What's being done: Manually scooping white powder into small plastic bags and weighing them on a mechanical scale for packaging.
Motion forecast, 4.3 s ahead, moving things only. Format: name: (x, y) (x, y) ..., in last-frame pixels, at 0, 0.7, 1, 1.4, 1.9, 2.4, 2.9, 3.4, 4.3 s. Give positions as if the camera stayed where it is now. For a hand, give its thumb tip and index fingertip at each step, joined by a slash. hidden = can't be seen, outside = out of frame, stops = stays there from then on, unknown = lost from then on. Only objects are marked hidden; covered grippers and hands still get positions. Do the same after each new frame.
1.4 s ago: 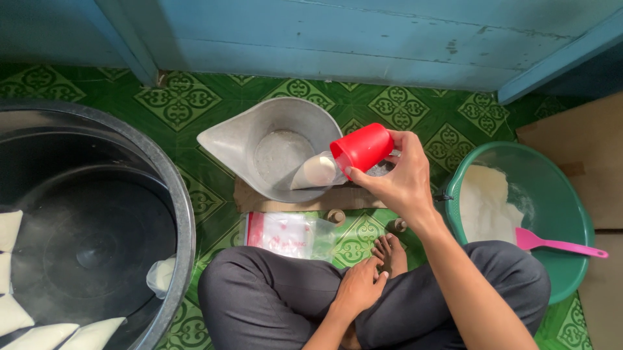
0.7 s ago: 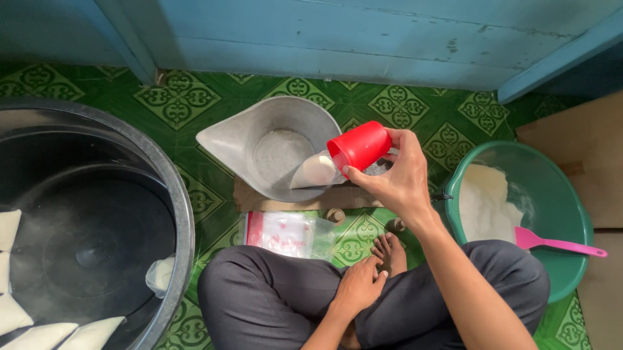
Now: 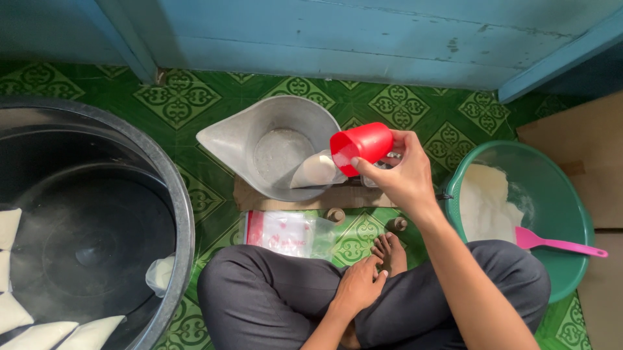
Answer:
red plastic cup: (361, 148) (416, 156) (497, 181) (540, 221) (501, 191) (388, 158) (353, 144) stops
left hand: (383, 274)/(378, 264) (376, 280)/(373, 273) (376, 287)/(374, 280) (348, 295)/(348, 289) (357, 291)/(354, 285) (375, 282)/(372, 276) (375, 275)/(370, 271) stops
right hand: (358, 162)/(388, 138) (442, 161)/(435, 146) (533, 186)/(508, 177) (559, 230)/(558, 217) (524, 203)/(520, 182) (390, 177)/(415, 144) (344, 167)/(378, 131) stops

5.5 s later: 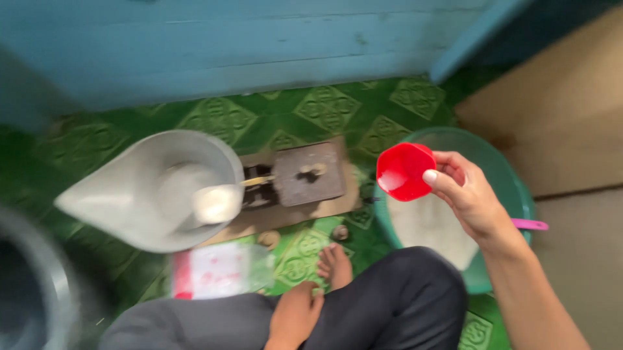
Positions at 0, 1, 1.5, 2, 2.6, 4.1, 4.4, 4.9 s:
red plastic cup: (406, 172) (431, 214) stops
small plastic bag of white powder: (215, 204) (215, 204) (215, 204) (215, 204) (220, 199) (215, 196) (193, 188) (134, 331)
left hand: (319, 296)/(315, 289) (322, 254)/(309, 259) unknown
right hand: (432, 178)/(422, 158) (450, 230)/(455, 204) (453, 240)/(466, 230) (438, 224)/(447, 198) (234, 187)/(261, 181) (225, 178)/(238, 184) (208, 176)/(214, 188) (126, 314)/(159, 340)

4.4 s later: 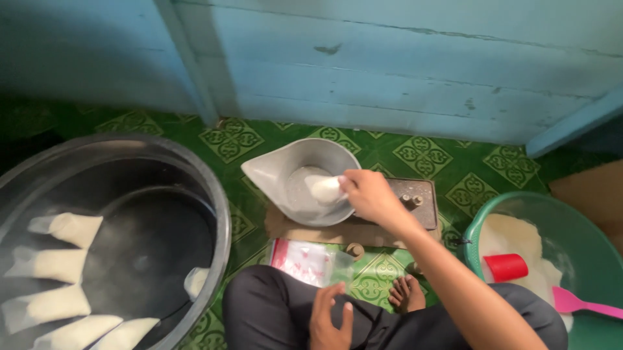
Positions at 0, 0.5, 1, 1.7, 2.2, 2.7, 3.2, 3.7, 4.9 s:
small plastic bag of white powder: (327, 189) (313, 259) (267, 312) outside outside (91, 337) (125, 345) (153, 339) (162, 325)
left hand: (348, 308)/(343, 286) (340, 299)/(294, 232) outside/(260, 320) outside outside/(199, 346) (236, 343)/(217, 343) (234, 343)/(215, 335) (239, 348)/(224, 338) (228, 348)/(218, 336)
right hand: (346, 181)/(344, 192) (335, 240)/(339, 267) outside/(262, 289) outside outside (76, 346)/(63, 343) (116, 344)/(113, 345) (151, 338)/(147, 341) (137, 308)/(140, 296)

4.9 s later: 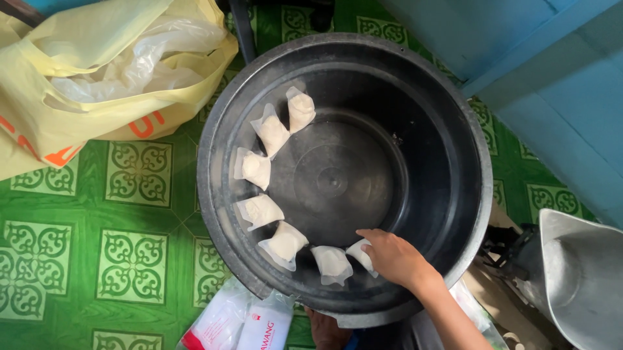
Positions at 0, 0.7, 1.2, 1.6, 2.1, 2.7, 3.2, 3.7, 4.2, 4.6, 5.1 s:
empty small clear plastic bag: hidden hidden hidden hidden (472, 317) outside outside outside outside outside outside
left hand: (351, 310)/(343, 291) (347, 299)/(335, 280) (346, 302)/(326, 284) (348, 301)/(340, 280) (348, 295)/(339, 277) (358, 312)/(359, 302) outside outside outside outside outside
right hand: (367, 247)/(361, 233) (385, 256)/(382, 239) (547, 334)/(539, 322) (484, 334)/(481, 333) (471, 330)/(468, 336) outside outside outside outside outside outside

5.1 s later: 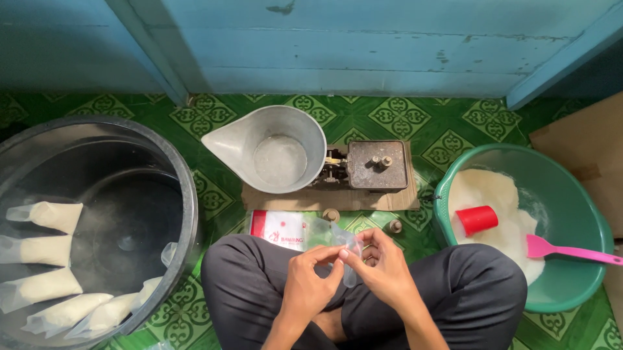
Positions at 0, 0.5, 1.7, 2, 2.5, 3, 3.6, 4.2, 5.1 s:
empty small clear plastic bag: (343, 252) (342, 255) (340, 253) (338, 253) (332, 255) (330, 253) (330, 259) (340, 283) (373, 291)
left hand: (341, 264)/(344, 251) (337, 263)/(342, 252) (333, 261)/(334, 241) (333, 259)/(333, 241) (330, 259)/(332, 244) (327, 260)/(327, 241) (333, 272)/(332, 255) (329, 296)/(331, 286) (356, 311)/(368, 296)
right hand: (345, 256)/(355, 243) (350, 258)/(355, 247) (355, 252)/(356, 254) (348, 254)/(357, 257) (345, 242)/(342, 236) (339, 254)/(352, 239) (343, 272)/(350, 260) (352, 283)/(353, 280) (371, 293)/(391, 298)

